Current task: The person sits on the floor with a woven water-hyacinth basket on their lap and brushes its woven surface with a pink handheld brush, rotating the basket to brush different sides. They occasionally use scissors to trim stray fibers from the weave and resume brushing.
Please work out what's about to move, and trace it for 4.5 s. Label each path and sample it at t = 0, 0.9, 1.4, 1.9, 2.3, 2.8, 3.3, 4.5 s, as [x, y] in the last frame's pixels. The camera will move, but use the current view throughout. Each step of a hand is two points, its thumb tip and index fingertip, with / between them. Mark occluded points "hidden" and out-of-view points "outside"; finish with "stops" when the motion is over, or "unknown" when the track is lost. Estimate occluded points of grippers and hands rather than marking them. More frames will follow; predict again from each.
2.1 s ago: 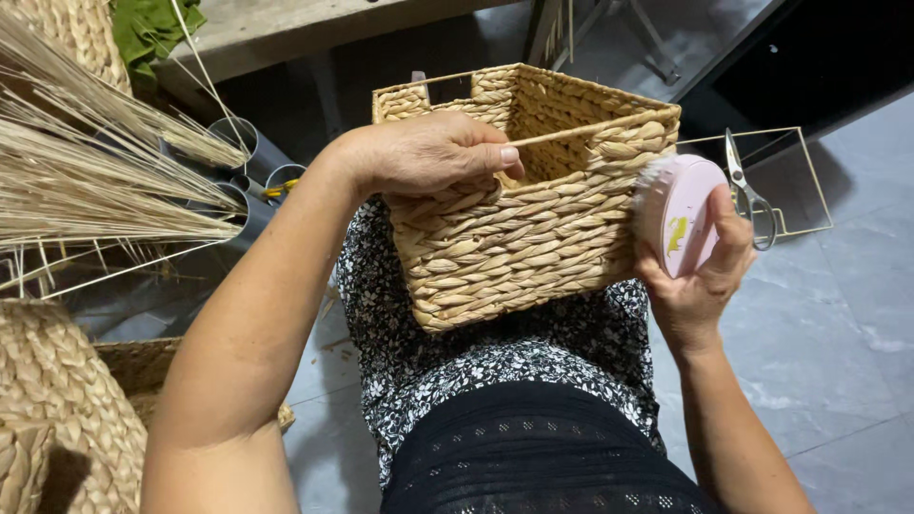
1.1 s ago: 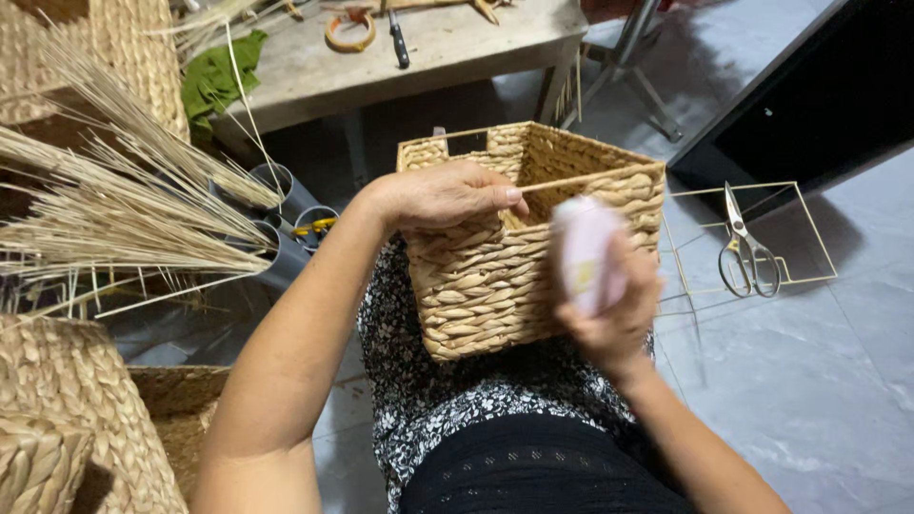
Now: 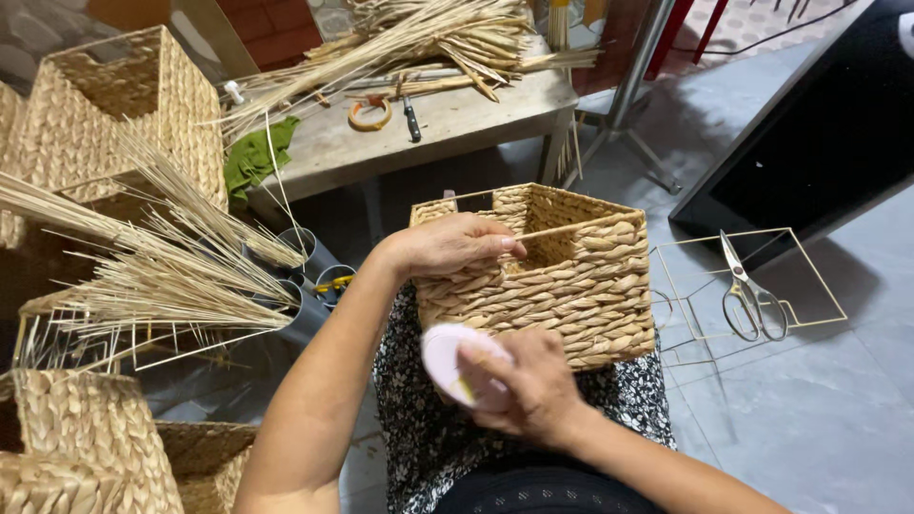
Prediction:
rectangular woven water-hyacinth basket: [531, 278] [529, 286] [530, 287] [529, 290] [526, 300] [486, 295] [503, 271] [509, 262]
pink oval handheld brush: [466, 366] [521, 352] [516, 363] [679, 313] [675, 321] [713, 270] [737, 218] [363, 288]
left hand: [512, 247]/[520, 258] [515, 243]/[524, 253] [515, 246]/[521, 251] [527, 242]/[528, 238] [585, 231]/[565, 236] [415, 212]/[424, 225] [316, 227]/[326, 252] [321, 246]/[358, 267]
right hand: [482, 404]/[481, 345] [525, 401]/[540, 339] [514, 412]/[533, 352] [645, 343]/[702, 296] [657, 347]/[705, 305] [715, 293]/[720, 256] [749, 245]/[730, 217] [385, 331]/[375, 258]

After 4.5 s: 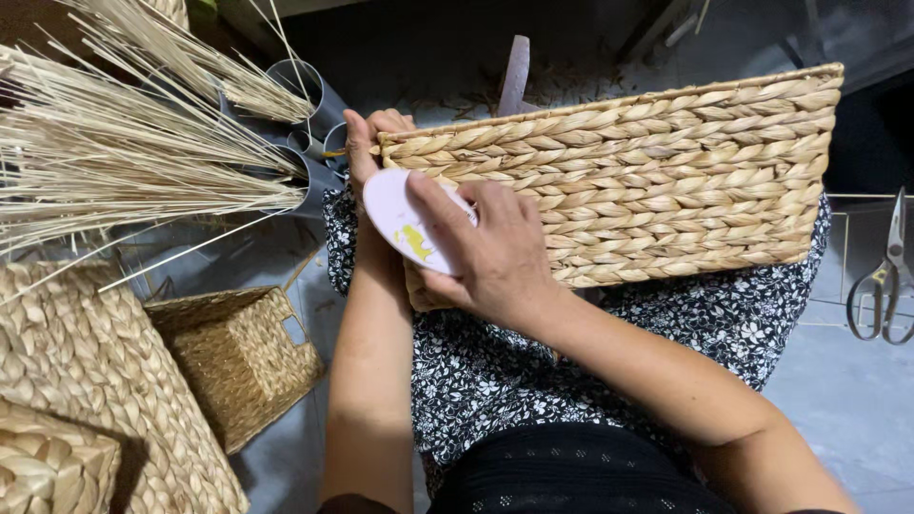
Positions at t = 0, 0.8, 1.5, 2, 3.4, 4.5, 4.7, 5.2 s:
rectangular woven water-hyacinth basket: [614, 186] [598, 188] [559, 187] [571, 190] [618, 175] [616, 174] [605, 177] [568, 184]
pink oval handheld brush: [416, 221] [610, 149] [708, 182] [711, 190] stops
metal scissors: [888, 271] [888, 271] [888, 271] [889, 275] [553, 213] [554, 220] [735, 275] [913, 334]
left hand: [342, 114]/[394, 151] [372, 121]/[399, 149] [343, 128]/[383, 126] [364, 109]/[367, 88] [467, 136]/[460, 129] [427, 101]/[425, 106] [322, 98]/[318, 80] [349, 140]/[350, 141]
right hand: [434, 269]/[437, 176] [583, 191]/[666, 116] [687, 249]/[781, 193] [875, 311]/outside [560, 267]/[576, 199] [571, 273]/[580, 215] [730, 281]/[759, 256] [889, 348]/[910, 334]

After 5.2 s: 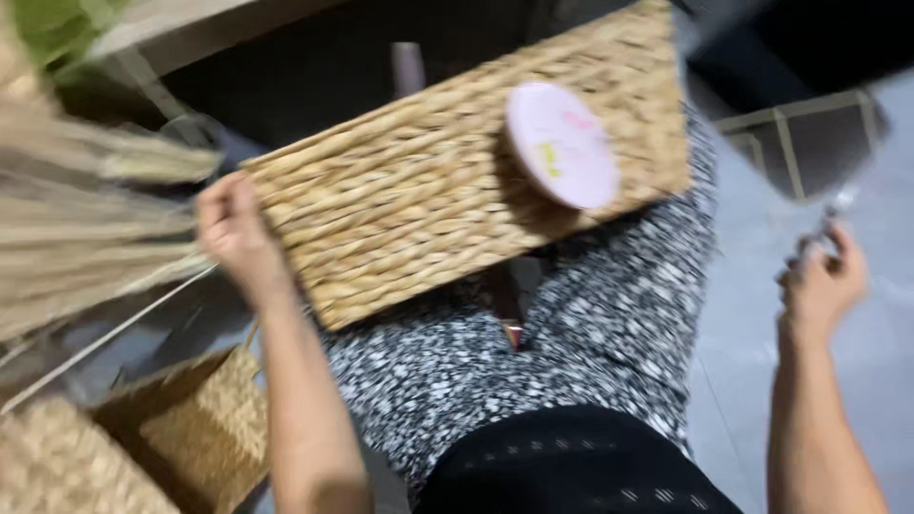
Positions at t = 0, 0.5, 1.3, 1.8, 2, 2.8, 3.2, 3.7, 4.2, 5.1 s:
rectangular woven water-hyacinth basket: [464, 171] [461, 168] [497, 152] [481, 171] [484, 186] [494, 153] [471, 171] [444, 160] [446, 162] [472, 160]
pink oval handheld brush: [561, 144] [561, 144] [561, 144] [561, 144] [561, 144] [561, 144] [561, 144] [561, 144] [561, 144] [401, 219]
metal scissors: [828, 228] [815, 216] [293, 110] [193, 159] [248, 128] outside [880, 180] [789, 180] [781, 178] [803, 181]
left hand: [240, 183]/[242, 183] [232, 180]/[232, 179] [275, 150]/[273, 149] [268, 145]/[261, 148] [268, 145]/[261, 149] [257, 152]/[260, 115] [240, 168]/[275, 147] [220, 183]/[245, 159] [215, 183]/[240, 160] [235, 177]/[256, 150]
right hand: [811, 247]/[825, 229] [794, 222]/[822, 198] [375, 89]/[312, 55] [273, 62]/[281, 52] [329, 127]/[306, 103] [542, 46]/outside [858, 203]/[871, 184] [771, 205]/[814, 183] [773, 205]/[809, 182] [408, 260]/[399, 194]

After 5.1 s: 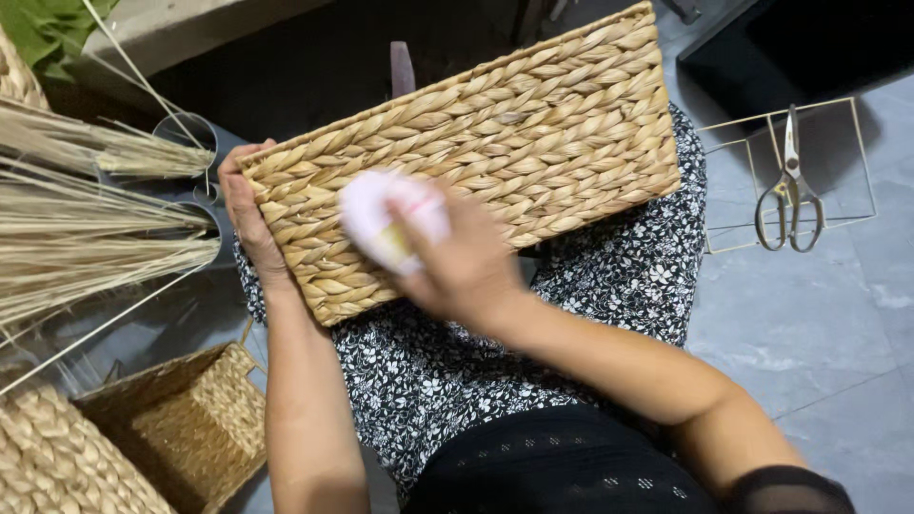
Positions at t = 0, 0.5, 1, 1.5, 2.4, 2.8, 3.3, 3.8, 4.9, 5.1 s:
pink oval handheld brush: [393, 221] [551, 142] [335, 239] [658, 110] [648, 169] [340, 293] [622, 136] [466, 139] [577, 175] [671, 145]
left hand: [232, 179]/[253, 153] [232, 179]/[255, 153] [231, 177]/[254, 154] [239, 176]/[260, 152] [235, 179]/[258, 155] [232, 179]/[255, 157] [236, 176]/[259, 153] [234, 175]/[258, 150] [250, 172]/[271, 150] [248, 173]/[269, 149]
right hand: [400, 261]/[391, 197] [537, 191]/[563, 119] [357, 271]/[344, 204] [607, 160]/[659, 88] [596, 207]/[651, 144] [366, 325]/[341, 269] [573, 176]/[624, 113] [466, 180]/[481, 120] [559, 214]/[589, 146] [627, 188]/[683, 129]

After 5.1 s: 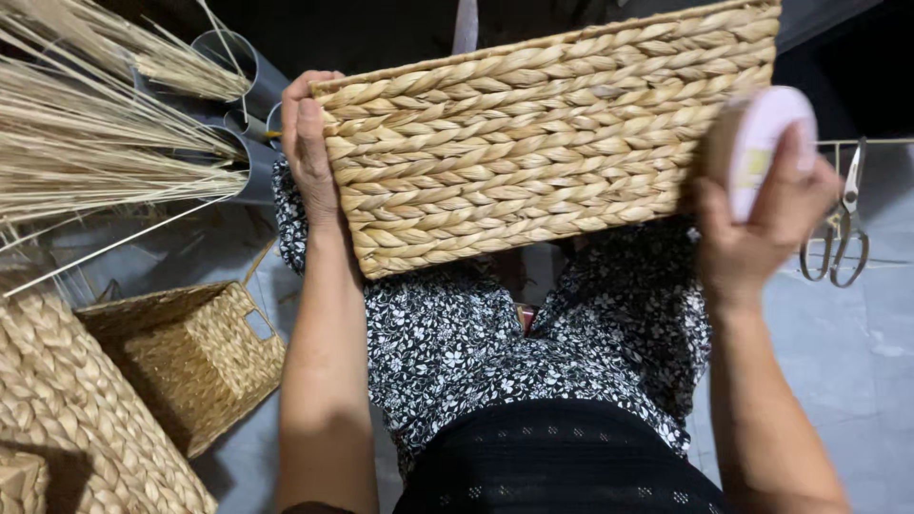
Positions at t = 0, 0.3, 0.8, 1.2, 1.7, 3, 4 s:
rectangular woven water-hyacinth basket: [543, 143] [536, 137] [526, 136] [525, 135] [523, 140] [550, 73] [557, 71]
pink oval handheld brush: [764, 151] [440, 234] [775, 137] [432, 190] [808, 95] outside outside
left hand: [305, 103]/[326, 82] [289, 103]/[315, 81] [293, 106]/[318, 86] [286, 108]/[312, 86] [287, 108]/[313, 80] [289, 89]/[321, 38] outside
right hand: [693, 190]/[774, 137] [446, 276]/[456, 214] [701, 168]/[787, 111] [441, 227]/[456, 151] [768, 125]/[849, 79] [832, 14]/outside [793, 9]/outside

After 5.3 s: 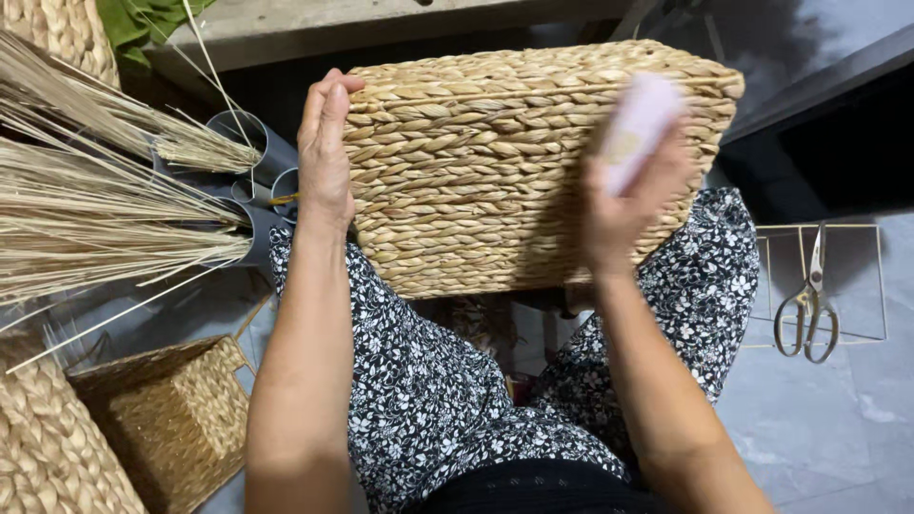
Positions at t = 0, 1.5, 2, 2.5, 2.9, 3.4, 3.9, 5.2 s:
rectangular woven water-hyacinth basket: [536, 164] [537, 168] [527, 165] [533, 176] [540, 172] [534, 174] [528, 181] [512, 176]
pink oval handheld brush: [638, 133] [711, 154] [406, 216] [683, 200] [412, 235] [677, 225] [463, 263] [541, 248]
left hand: [331, 91]/[358, 92] [321, 87]/[355, 83] [308, 90]/[345, 85] [319, 93]/[351, 90] [317, 91]/[349, 88] [323, 101]/[335, 68] [310, 99]/[343, 100] [306, 96]/[336, 92]
right hand: [586, 159]/[678, 125] [640, 175]/[749, 143] [417, 253]/[441, 194] [628, 221]/[723, 196] [411, 273]/[440, 212] [620, 244]/[711, 221] [466, 301]/[491, 247] [522, 277]/[584, 236]

